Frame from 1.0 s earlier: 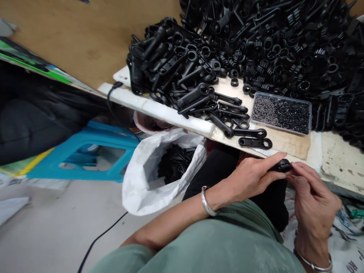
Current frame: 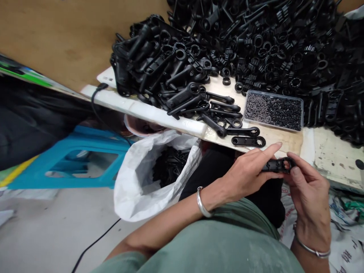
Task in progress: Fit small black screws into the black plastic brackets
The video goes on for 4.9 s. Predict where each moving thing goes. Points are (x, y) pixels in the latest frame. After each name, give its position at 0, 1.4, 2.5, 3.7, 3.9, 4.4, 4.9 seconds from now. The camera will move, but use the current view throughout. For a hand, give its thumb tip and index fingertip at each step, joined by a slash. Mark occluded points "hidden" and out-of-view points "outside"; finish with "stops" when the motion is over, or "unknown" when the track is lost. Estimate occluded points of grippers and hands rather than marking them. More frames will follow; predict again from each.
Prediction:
black plastic bracket: (277, 165) (275, 164) (271, 147) (264, 135) stops
small black screw: hidden hidden hidden hidden hidden (278, 114) (274, 103)
left hand: (281, 173)/(282, 145) (278, 169)/(287, 149) (269, 149)/(273, 150) (261, 112)/(259, 119) (258, 111)/(258, 121) (264, 110)/(267, 115) (271, 107)/(276, 109)
right hand: (290, 167)/(290, 155) (284, 158)/(284, 153) (298, 164)/(292, 158) (284, 122)/(283, 124) (284, 119)/(282, 121) (276, 111)/(280, 113) (271, 103)/(275, 104)

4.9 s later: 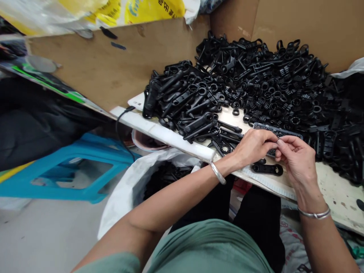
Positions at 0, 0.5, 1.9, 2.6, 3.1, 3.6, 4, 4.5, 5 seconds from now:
small black screw: (278, 140) (276, 143) (285, 166) (286, 174) (283, 175) (283, 178) (282, 181) (293, 182) (287, 182)
left hand: (275, 143)/(280, 145) (269, 144)/(274, 139) (285, 167)/(284, 166) (283, 174)/(284, 172) (282, 176)/(284, 174) (282, 178)/(286, 180) (281, 181)/(287, 182) (265, 176)/(262, 176) (269, 180)/(264, 181)
right hand: (276, 141)/(279, 140) (274, 141)/(276, 140) (288, 171)/(292, 167) (288, 177)/(289, 171) (282, 177)/(291, 171) (285, 183)/(288, 176) (284, 182)/(287, 178) (295, 184)/(298, 182) (288, 184)/(288, 182)

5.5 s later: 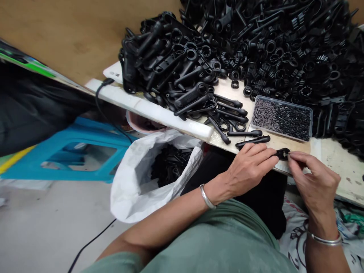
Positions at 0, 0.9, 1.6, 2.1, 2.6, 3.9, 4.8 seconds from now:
black plastic bracket: (253, 142) (253, 142) (253, 142) (253, 142) (253, 142) (264, 146) (263, 147)
left hand: (276, 163)/(275, 161) (272, 163)/(272, 164) (272, 161)/(273, 164) (270, 161)/(276, 162) (276, 171)/(282, 169) (261, 153)/(265, 149) (266, 127)/(265, 136)
right hand: (291, 158)/(289, 157) (284, 160)/(280, 163) (285, 158)/(279, 163) (296, 157)/(304, 148) (285, 156)/(292, 149) unknown

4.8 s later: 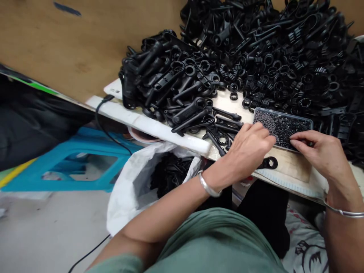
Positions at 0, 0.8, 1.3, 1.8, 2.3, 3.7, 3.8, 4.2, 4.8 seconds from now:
small black screw: hidden (295, 145) (292, 148) (292, 153) (290, 154) (289, 157) (290, 158) (288, 158) (286, 160)
left hand: (266, 142)/(265, 150) (268, 131)/(271, 138) (278, 139)/(284, 136) (279, 151)/(294, 145) (277, 153)/(294, 146) (279, 156)/(294, 152) stops
right hand: (293, 140)/(288, 139) (293, 147)/(295, 142) (292, 151)/(295, 145) (292, 156)/(297, 150) (291, 158)/(293, 152) (291, 162)/(294, 156) (291, 162)/(295, 156) (290, 163)/(292, 157) (288, 164)/(288, 159)

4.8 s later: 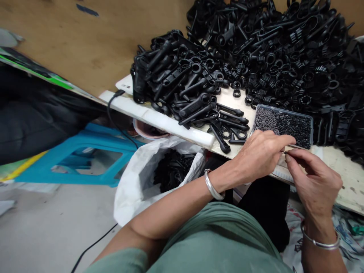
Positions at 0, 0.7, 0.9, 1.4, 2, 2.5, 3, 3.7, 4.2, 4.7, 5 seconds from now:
small black screw: (285, 152) (285, 153) (285, 153) (284, 155) (284, 157) (284, 158) (273, 159) hidden hidden hidden hidden
left hand: (276, 148)/(292, 145) (282, 151)/(291, 150) (280, 151)/(290, 150) (278, 152)/(291, 148) (278, 154)/(290, 150) (255, 161)/(260, 159) (258, 164)/(262, 162) (257, 164)/(263, 163) (256, 164)/(263, 165) (260, 163)/(261, 166) (262, 164)/(262, 170)
right hand: (288, 156)/(287, 151) (289, 160)/(285, 151) (288, 161)/(285, 152) (288, 159)/(287, 153) (284, 163)/(280, 154) (288, 163)/(285, 158) (277, 166)/(274, 162) (275, 162)/(271, 156) (274, 161)/(271, 159) (273, 161)/(270, 160) (282, 165)/(291, 153)

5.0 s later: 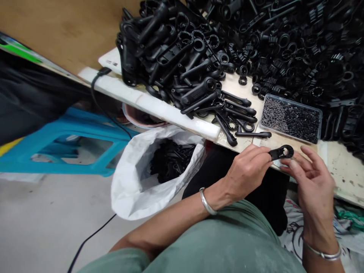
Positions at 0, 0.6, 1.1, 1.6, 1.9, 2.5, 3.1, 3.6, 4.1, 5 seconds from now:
black plastic bracket: (277, 154) (281, 157) (302, 165) (342, 108) hidden hidden hidden hidden hidden hidden
black plastic bracket: (253, 135) (253, 135) (253, 135) (253, 134) (254, 136) (273, 144) (275, 149) (276, 153) (279, 154) (270, 153)
left hand: (272, 159)/(271, 164) (276, 168)/(274, 174) (284, 173)/(282, 169) (252, 137)/(252, 139) (250, 131)/(251, 139) (268, 143)/(268, 146) (269, 145)/(271, 149) (280, 158)/(275, 151) (281, 160)/(278, 152) (271, 155)/(266, 152)
right hand: (291, 160)/(300, 148) (282, 157)/(290, 146) (308, 160)/(307, 144) (354, 111)/(347, 103) (355, 115)/(355, 106) (297, 150)/(292, 138) (289, 149)/(285, 141) (292, 149)/(285, 141) (286, 151)/(284, 145) (308, 151)/(305, 147)

